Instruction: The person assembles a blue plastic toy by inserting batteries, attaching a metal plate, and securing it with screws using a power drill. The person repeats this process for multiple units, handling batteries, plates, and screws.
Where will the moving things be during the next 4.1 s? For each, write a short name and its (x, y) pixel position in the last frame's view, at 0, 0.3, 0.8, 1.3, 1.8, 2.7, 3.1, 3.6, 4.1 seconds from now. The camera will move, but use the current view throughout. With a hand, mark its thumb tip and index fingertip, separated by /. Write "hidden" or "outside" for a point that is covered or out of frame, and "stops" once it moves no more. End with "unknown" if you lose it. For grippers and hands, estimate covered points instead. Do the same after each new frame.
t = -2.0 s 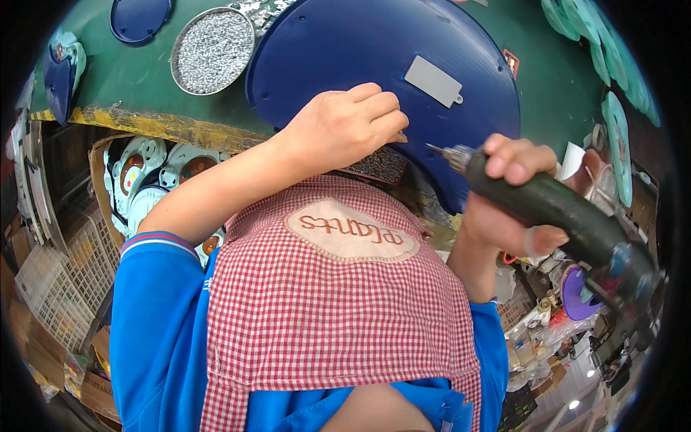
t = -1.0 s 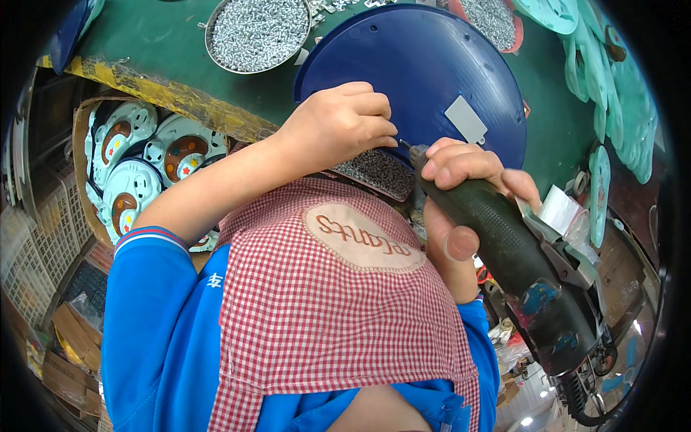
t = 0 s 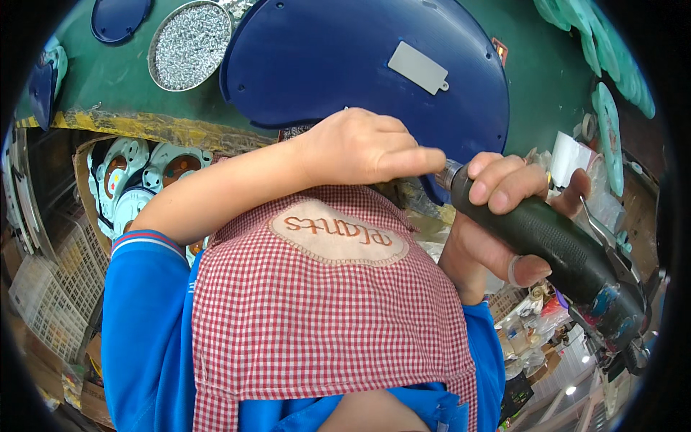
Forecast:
dark green electric screwdriver: (545, 240) (544, 242) (543, 260) (549, 277) (552, 262) (574, 222) (583, 216) (583, 203) (584, 182)
left hand: (410, 166)/(419, 156) (419, 172)/(436, 147) (412, 173)/(422, 162) (328, 158)/(339, 150) (427, 166)/(424, 146) (426, 140)/(439, 129) (427, 131)/(440, 120) (417, 127)/(432, 111) (402, 119)/(429, 97)
right hand: (542, 314)/(588, 164) (545, 309)/(584, 190) (535, 328)/(584, 211) (536, 320)/(583, 230) (517, 269)/(548, 199) (564, 295)/(607, 164) (580, 287)/(623, 166) (580, 281)/(619, 143) (579, 238)/(609, 120)

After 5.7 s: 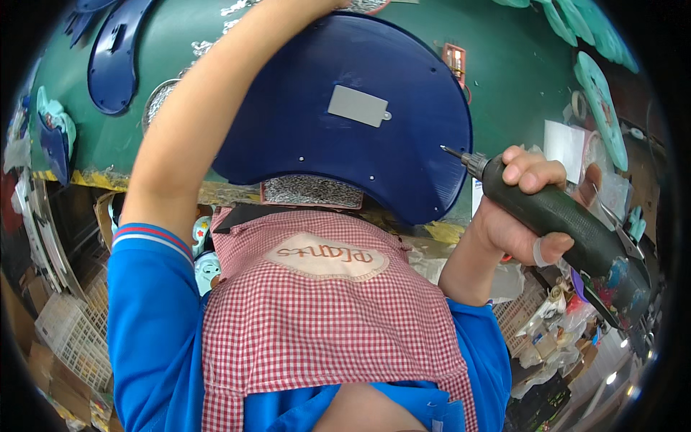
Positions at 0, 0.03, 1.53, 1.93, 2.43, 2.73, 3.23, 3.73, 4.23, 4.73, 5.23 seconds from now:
dark green electric screwdriver: (561, 221) (564, 223) (568, 125) (563, 100) (527, 64) (493, 49) (540, 77) outside outside outside (201, 19)
left hand: outside outside (430, 93)/(466, 71) (351, 1)/outside (351, 82)/(355, 71) (346, 88)/(355, 75) (375, 71)/(374, 59) (320, 59)/(322, 42) (309, 60)/(304, 36) (269, 89)/(239, 62) (295, 89)/(247, 85)
right hand: (563, 278)/(594, 168) (564, 278)/(596, 171) (574, 170)/(570, 52) (529, 88)/(542, 37) (541, 125)/outside (533, 127)/outside (530, 72)/outside outside outside (352, 17)/outside (151, 73)/outside

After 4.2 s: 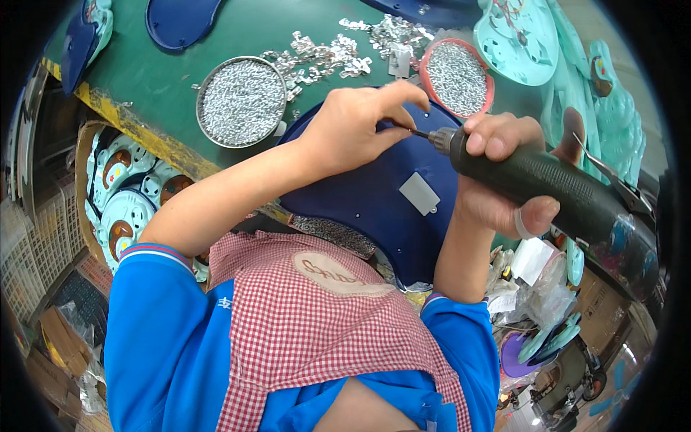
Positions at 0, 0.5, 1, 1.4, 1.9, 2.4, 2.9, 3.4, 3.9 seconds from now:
dark green electric screwdriver: (556, 191) (512, 186) (467, 147) (460, 117) (480, 181) (500, 190) (500, 190) (505, 194) (504, 195)
navy and mint toy tray with gray battery cover: (383, 189) (383, 189) (383, 189) (383, 189) (388, 177) (374, 174) (401, 170) (362, 199) (362, 199)
left hand: (403, 131)/(415, 112) (361, 140)/(358, 107) (369, 142)/(322, 109) (370, 141)/(325, 112) (370, 147)/(337, 108) (332, 177)/(297, 168) (324, 185)/(308, 193) (442, 76)/(445, 72) (433, 87)/(433, 65)
right hand: (553, 229)/(569, 97) (532, 252)/(542, 87) (409, 162)/(465, 32) (382, 140)/(417, 34) (436, 223)/(446, 36) (362, 206)/(360, 183) (274, 157)/(298, 151) (473, 212)/(513, 143) (461, 177)/(531, 130)

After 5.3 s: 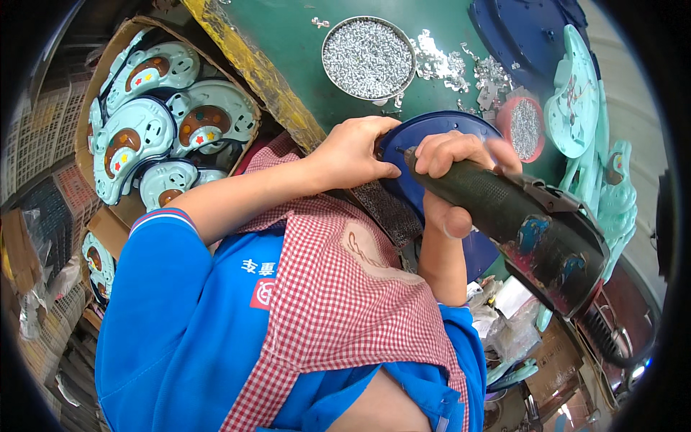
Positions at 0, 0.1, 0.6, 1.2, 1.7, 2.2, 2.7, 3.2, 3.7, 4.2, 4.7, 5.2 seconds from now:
dark green electric screwdriver: (505, 214) (511, 220) (537, 353) (520, 281) (546, 337) (556, 311) stops
navy and mint toy tray with gray battery cover: (423, 178) (427, 190) (189, 76) (87, 156) (123, 153) (139, 142) (139, 142) (139, 142) (139, 142) (139, 142) hidden hidden
navy crescent-shaped plastic panel: outside outside outside outside outside outside outside (587, 220) (518, 237) (549, 262) (556, 267) (554, 269)
mint crescent-shaped toy shell with wiring: (572, 99) (572, 99) (572, 99) (572, 99) (572, 99) (584, 93) (487, 136) (458, 194) (504, 230) stops
right hand: (462, 234)/(494, 128) (486, 233)/(485, 131) (553, 366)/(592, 328) (552, 279)/(548, 266) (539, 304)/(534, 337) (551, 98)/(563, 101) (463, 247)/(477, 232) (476, 183)/(482, 183) (481, 209)/(486, 202) (484, 244)/(487, 241) (490, 226)/(490, 224) (485, 223)/(493, 225)

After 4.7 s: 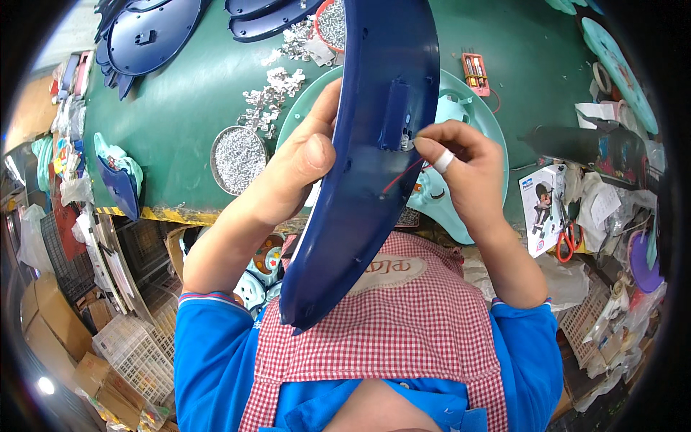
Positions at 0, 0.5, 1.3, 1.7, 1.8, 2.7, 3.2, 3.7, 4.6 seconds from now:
navy crescent-shaped plastic panel: (373, 146) (374, 150) (379, 155) (382, 162) (382, 161) (475, 81) (445, 97) (435, 101) (404, 91)
left hand: (334, 142)/(377, 76) (335, 140)/(385, 79) (342, 139)/(384, 87) (344, 137)/(382, 85) (349, 140)/(384, 84) (413, 162)/(422, 98) (313, 105)/(307, 103) (352, 76)/(353, 69) (339, 12)/(336, 28)
right hand: (417, 143)/(417, 141) (404, 150)/(409, 143) (399, 172)/(404, 160) (435, 155)/(432, 142) (432, 155)/(428, 143) (509, 153)/(485, 84) (522, 97)/(481, 74) (494, 111)/(454, 92) (483, 90)/(486, 67)

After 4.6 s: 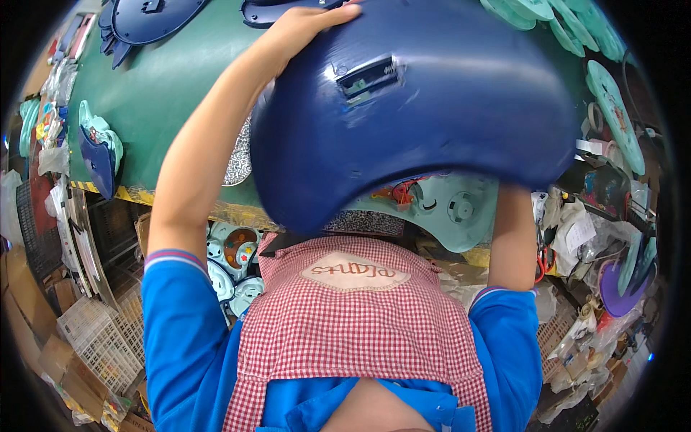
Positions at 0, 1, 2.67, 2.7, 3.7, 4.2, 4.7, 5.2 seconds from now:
navy crescent-shaped plastic panel: (405, 103) (375, 103) (389, 160) (389, 157) (372, 149) stops
mint crescent-shaped toy shell with wiring: (437, 203) (376, 174) hidden hidden hidden hidden hidden hidden
pink battery pack with batteries: hidden (422, 72) (508, 116) stops
gray rectangular battery cover: hidden hidden hidden hidden (466, 103) (406, 147) stops
left hand: (361, 14)/(351, 29) (362, 181)/(378, 194) (381, 78)/(347, 71) (384, 77)/(348, 72) (375, 40)/(369, 35) (375, 172)/(372, 167) (383, 176)/(378, 173) (373, 160)/(368, 154)
right hand: (482, 114)/(488, 92) (417, 67)/(419, 62) (429, 67)/(444, 76) (428, 61)/(442, 76) (475, 97)/(489, 79) (423, 139)/(425, 140) (430, 145)/(450, 99) (583, 173)/(602, 175)

